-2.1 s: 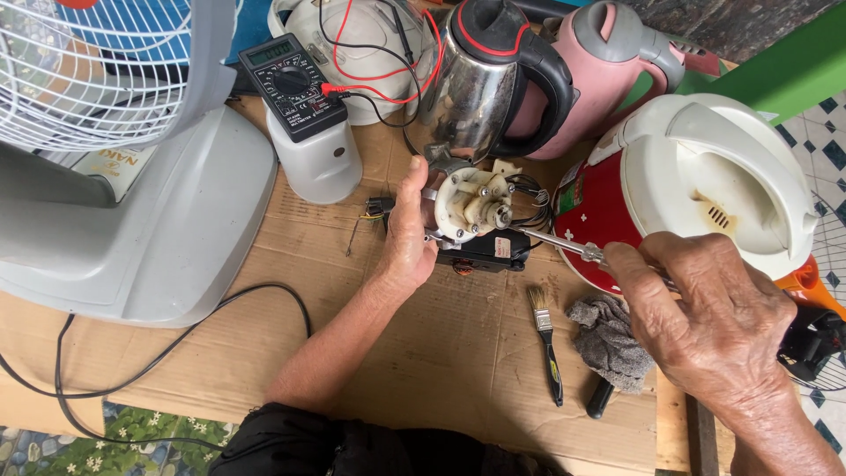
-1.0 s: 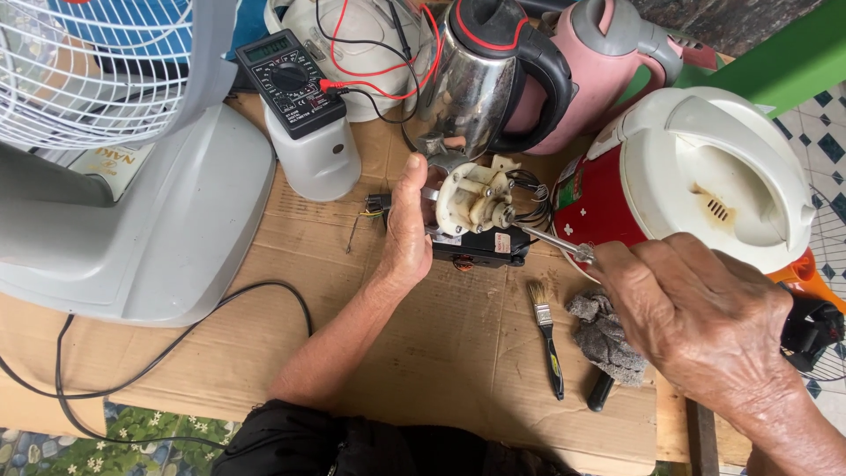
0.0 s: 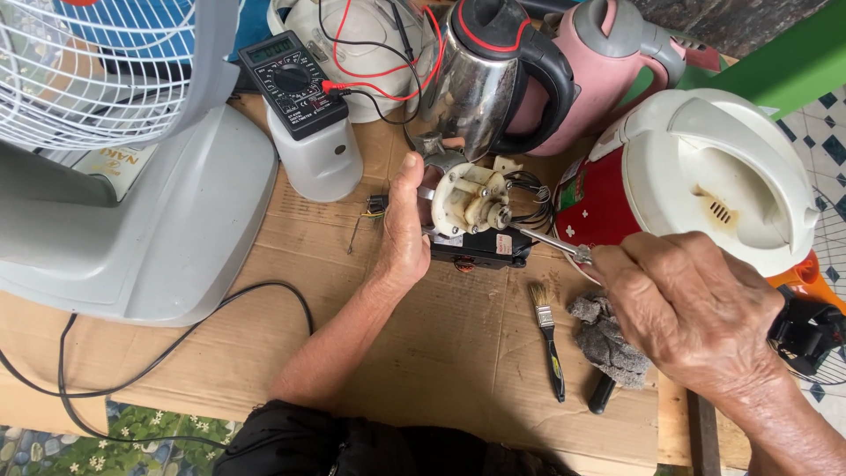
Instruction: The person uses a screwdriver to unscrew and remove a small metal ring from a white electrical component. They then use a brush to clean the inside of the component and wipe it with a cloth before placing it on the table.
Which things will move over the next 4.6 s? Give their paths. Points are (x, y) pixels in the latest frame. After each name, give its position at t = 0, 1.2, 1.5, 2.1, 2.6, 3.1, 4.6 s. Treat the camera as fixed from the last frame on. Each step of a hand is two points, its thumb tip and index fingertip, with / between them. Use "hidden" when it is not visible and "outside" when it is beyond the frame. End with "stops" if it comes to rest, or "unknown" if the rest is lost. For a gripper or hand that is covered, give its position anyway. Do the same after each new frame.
right hand: (614, 260)/(604, 247) (584, 255)/(590, 244) (585, 252)/(591, 247) (587, 262)/(600, 245) (598, 250)/(589, 253) (585, 255)/(586, 254) (604, 266)/(604, 247)

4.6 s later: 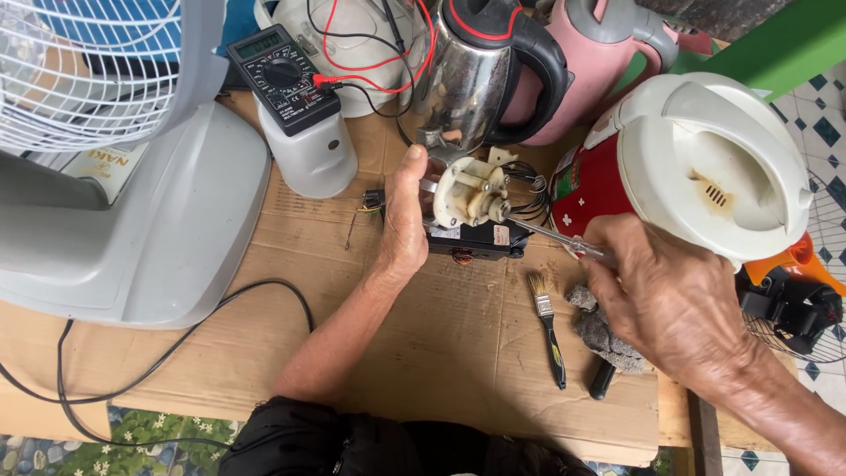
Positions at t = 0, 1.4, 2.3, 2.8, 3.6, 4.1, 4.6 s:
white plastic and metal motor assembly: (464, 193) (470, 194) (473, 197) (465, 187) (468, 192) (473, 196) (472, 170)
clear-handled screwdriver: (572, 242) (569, 238) (571, 241) (562, 232) (560, 242) (571, 241) (552, 218)
left hand: (417, 149)/(456, 134) (428, 144)/(469, 144) (438, 154)/(463, 135) (423, 139)/(466, 143) (431, 146)/(465, 145) (437, 153)/(463, 134) (437, 121)/(468, 122)
right hand: (602, 252)/(602, 233) (544, 267)/(589, 228) (574, 244)/(576, 259) (580, 238)/(581, 228) (561, 251)/(581, 247) (581, 245)/(579, 254) (587, 228)/(573, 212)

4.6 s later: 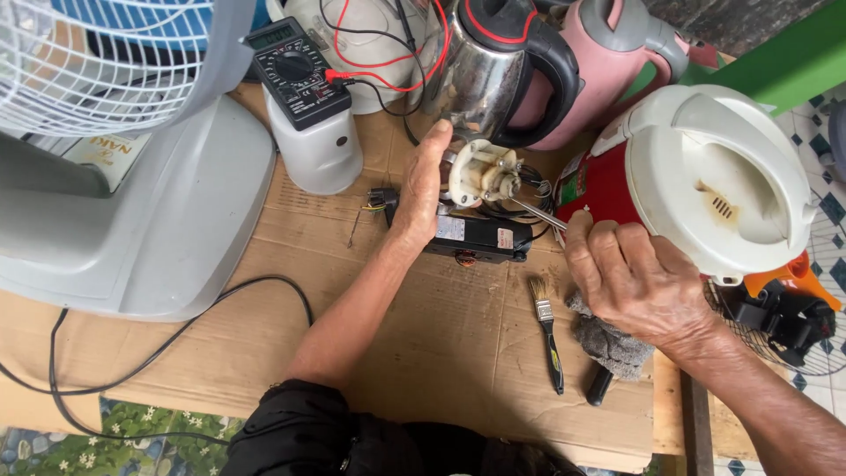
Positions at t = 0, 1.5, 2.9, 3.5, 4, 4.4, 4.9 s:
white plastic and metal motor assembly: (478, 173) (480, 178) (481, 178) (488, 182) (499, 190) (497, 190) (494, 185)
clear-handled screwdriver: (559, 223) (570, 245) (565, 238) (579, 246) (572, 265) (570, 264) (562, 262)
left hand: (444, 123)/(475, 125) (446, 118)/(499, 131) (444, 123)/(482, 122) (450, 132)/(481, 117) (468, 140)/(504, 134) (465, 139)/(502, 131) (464, 140)/(491, 127)
right hand: (594, 233)/(580, 217) (594, 256)/(601, 233) (594, 253)/(586, 230) (594, 264)/(594, 238) (587, 276)/(586, 244) (597, 277)/(588, 246) (602, 265)/(579, 247)

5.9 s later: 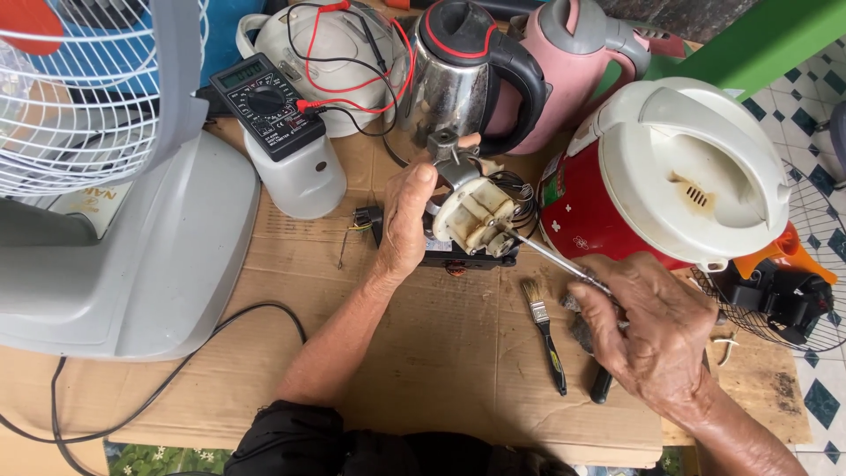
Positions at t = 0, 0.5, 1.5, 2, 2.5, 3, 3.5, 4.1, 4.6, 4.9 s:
white plastic and metal motor assembly: (471, 212) (475, 212) (478, 201) (443, 182) (403, 228) (398, 260) (423, 278) (400, 280) stops
clear-handled screwdriver: (566, 264) (573, 255) (560, 240) (555, 249) (522, 348) (465, 340) (466, 325) (487, 327) stops
small black-handled paintbrush: (545, 333) (545, 333) (545, 333) (545, 333) (545, 333) (545, 333) (545, 333) (545, 333) (548, 335) (555, 319)
left hand: (428, 166)/(473, 143) (439, 167)/(480, 148) (450, 179)/(469, 142) (395, 145)/(452, 141) (361, 196)/(425, 202) (357, 228)/(420, 237) (379, 244)/(436, 237) (356, 249)/(418, 231) (357, 253)/(408, 224) (357, 252)/(413, 224)
right hand: (575, 285)/(584, 262) (565, 275)/(575, 250) (580, 274)/(583, 248) (585, 276)/(574, 255) (529, 346)/(526, 328) (482, 333)/(486, 319) (477, 321)/(481, 313) (485, 324)/(486, 308) (547, 344)/(562, 347) (558, 334)/(568, 331)

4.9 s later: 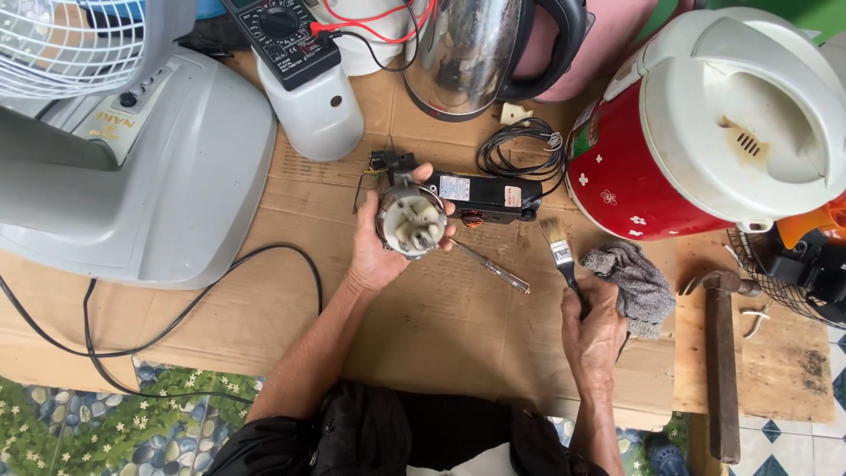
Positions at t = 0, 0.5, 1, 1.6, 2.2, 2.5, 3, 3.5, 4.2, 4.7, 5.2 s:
white plastic and metal motor assembly: (411, 221) (420, 240) (418, 235) (392, 215) (389, 209) (391, 211) (384, 203) (388, 210) (402, 219) (418, 218) (427, 233)
small black-handled paintbrush: (568, 271) (496, 224) (525, 210) (516, 215) (536, 183) (514, 187) (458, 220) (497, 194) (513, 214) (464, 247) (507, 216)
left hand: (367, 194)/(427, 169) (384, 199)/(440, 186) (382, 195)/(438, 186) (350, 182)/(414, 171) (346, 181)/(404, 170) (344, 182)/(404, 169) (338, 179)/(394, 166) (348, 180)/(413, 174) (368, 184)/(428, 192) (381, 190)/(404, 171) (399, 221)/(416, 175)
right hand: (572, 293)/(583, 290) (520, 246)/(523, 230) (541, 223)/(539, 208) (526, 235)/(526, 221) (528, 201)/(530, 187) (509, 207)/(508, 197) (473, 236)/(463, 224) (496, 212)/(496, 207) (545, 222)/(540, 209) (493, 251)/(492, 250) (538, 228)/(538, 222)

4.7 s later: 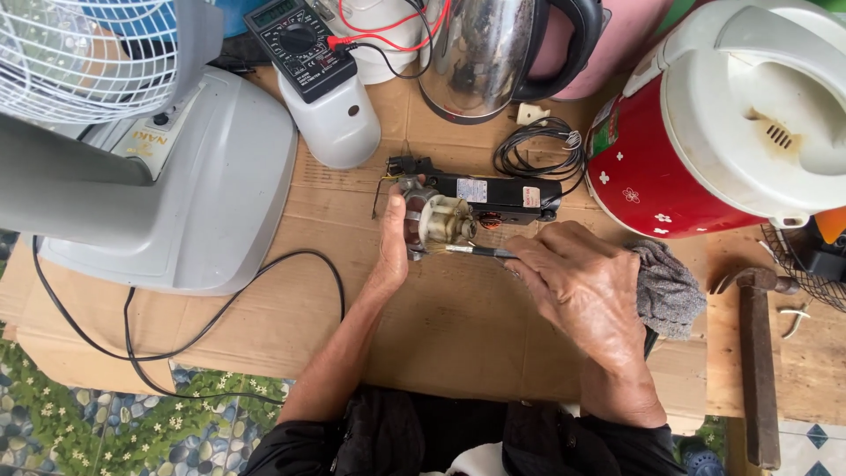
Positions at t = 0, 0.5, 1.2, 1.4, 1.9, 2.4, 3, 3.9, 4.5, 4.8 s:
white plastic and metal motor assembly: (438, 221) (447, 235) (423, 233) (421, 232) (428, 232) (427, 229) (406, 212) (382, 203) (348, 190) (368, 196)
small black-handled paintbrush: (484, 251) (533, 214) (523, 237) (527, 222) (539, 199) (496, 242) (516, 231) (549, 211) (574, 253) (557, 263)
left hand: (400, 194)/(423, 175) (418, 225)/(435, 178) (380, 207)/(435, 179) (377, 203)/(428, 178) (387, 206)/(438, 182) (387, 201)/(436, 179) (356, 189)/(410, 166) (328, 191)/(387, 164) (298, 185)/(356, 157) (313, 187)/(370, 158)
right hand: (513, 253)/(512, 251) (559, 228)/(558, 222) (556, 243)/(549, 240) (556, 237)/(549, 230) (559, 214)/(558, 210) (529, 253)/(522, 247) (541, 240)/(536, 236) (560, 225)/(561, 218) (607, 265)/(598, 264) (566, 281)/(575, 276)

